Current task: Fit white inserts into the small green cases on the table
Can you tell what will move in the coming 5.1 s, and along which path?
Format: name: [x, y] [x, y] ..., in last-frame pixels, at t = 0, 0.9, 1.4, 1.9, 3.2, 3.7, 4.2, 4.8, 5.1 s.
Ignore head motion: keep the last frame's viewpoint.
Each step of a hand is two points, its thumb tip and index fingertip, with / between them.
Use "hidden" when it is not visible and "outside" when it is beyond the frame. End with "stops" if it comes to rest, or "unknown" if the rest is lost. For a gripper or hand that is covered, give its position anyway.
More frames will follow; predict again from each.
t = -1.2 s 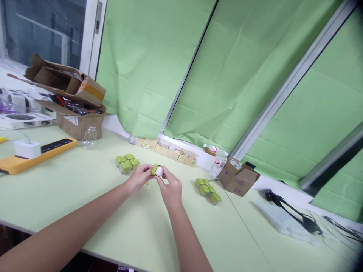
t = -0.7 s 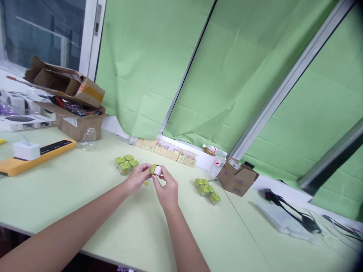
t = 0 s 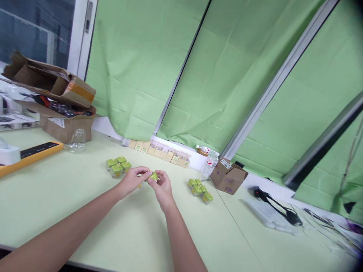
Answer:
small green case: [154, 177] [145, 176] [142, 181] [149, 183] [131, 170] stops
small green case: [208, 198] [208, 198] [208, 198] [208, 198] [208, 198] [212, 195] [192, 191] [163, 184] [163, 181]
left hand: [152, 172]/[153, 174] [147, 171]/[148, 174] [146, 175]/[147, 178] [147, 179]/[147, 182] [135, 173]/[131, 170] [160, 186]/[160, 185] [163, 189]/[165, 176] [154, 189]/[154, 178] [153, 184]/[162, 174]
right hand: [150, 178]/[155, 172] [151, 185]/[153, 177] [151, 186]/[152, 179] [149, 186]/[151, 180] [155, 183]/[157, 179] [210, 193]/[211, 193] unknown

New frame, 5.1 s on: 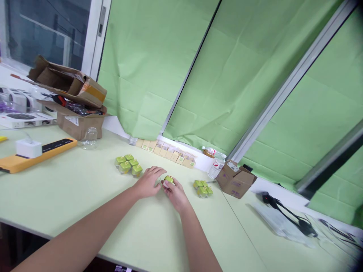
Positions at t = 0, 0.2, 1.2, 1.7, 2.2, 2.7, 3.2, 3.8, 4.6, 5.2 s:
small green case: [169, 181] [168, 181] [167, 184] [168, 185] [165, 187] [165, 183] [165, 175] [164, 175] [166, 172] [166, 175]
white round insert: [166, 184] [166, 185] [168, 188] [168, 189] [168, 190] [172, 184] [177, 183] [165, 187] stops
left hand: [159, 184]/[168, 174] [161, 186]/[170, 177] [162, 189]/[173, 180] [162, 192]/[174, 182] [164, 193]/[175, 185] [161, 188]/[171, 180] [163, 180]/[168, 170] [162, 180]/[167, 170] [168, 176]/[167, 170] [167, 181]/[168, 171]
right hand: [166, 181]/[166, 179] [166, 182]/[166, 181] [169, 184]/[164, 183] [165, 187]/[163, 182] [167, 189]/[165, 186] [169, 185]/[167, 184] [172, 183]/[173, 178] [166, 190]/[165, 182] [167, 179]/[165, 181] [174, 178]/[172, 176]

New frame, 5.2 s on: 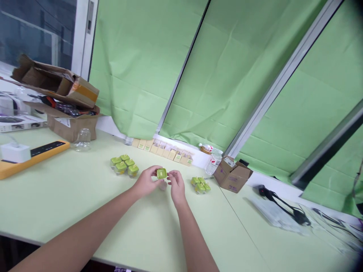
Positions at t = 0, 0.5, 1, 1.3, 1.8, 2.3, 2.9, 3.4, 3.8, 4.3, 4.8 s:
left hand: [163, 180]/[164, 170] [160, 182]/[168, 174] [160, 180]/[168, 172] [160, 181]/[169, 174] [161, 182]/[169, 174] [162, 182]/[169, 173] [159, 175]/[161, 165] [159, 175]/[161, 166] [158, 176]/[160, 166] [156, 175]/[159, 166] [155, 175]/[158, 166]
right hand: [170, 176]/[168, 174] [165, 179]/[163, 177] [165, 178]/[162, 174] [165, 178]/[163, 177] [166, 178]/[164, 178] [167, 178]/[166, 178] [176, 172]/[176, 174] [171, 175]/[171, 170] [172, 175]/[173, 170] [167, 168]/[169, 166] [165, 170]/[166, 167]

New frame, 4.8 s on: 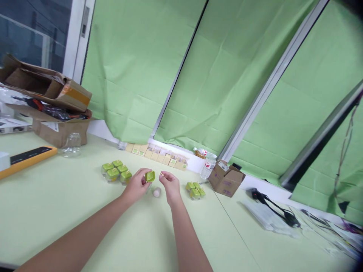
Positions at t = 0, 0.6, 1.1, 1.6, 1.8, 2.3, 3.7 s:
left hand: [149, 182]/[152, 172] [148, 183]/[155, 175] [147, 183]/[156, 175] [148, 180]/[154, 172] [149, 181]/[155, 172] [151, 184]/[160, 176] [151, 180]/[152, 170]
right hand: [159, 176]/[161, 173] [155, 180]/[151, 178] [154, 180]/[150, 179] [154, 176]/[155, 173] [154, 177]/[156, 173] [155, 179]/[154, 179] [161, 181]/[160, 185]

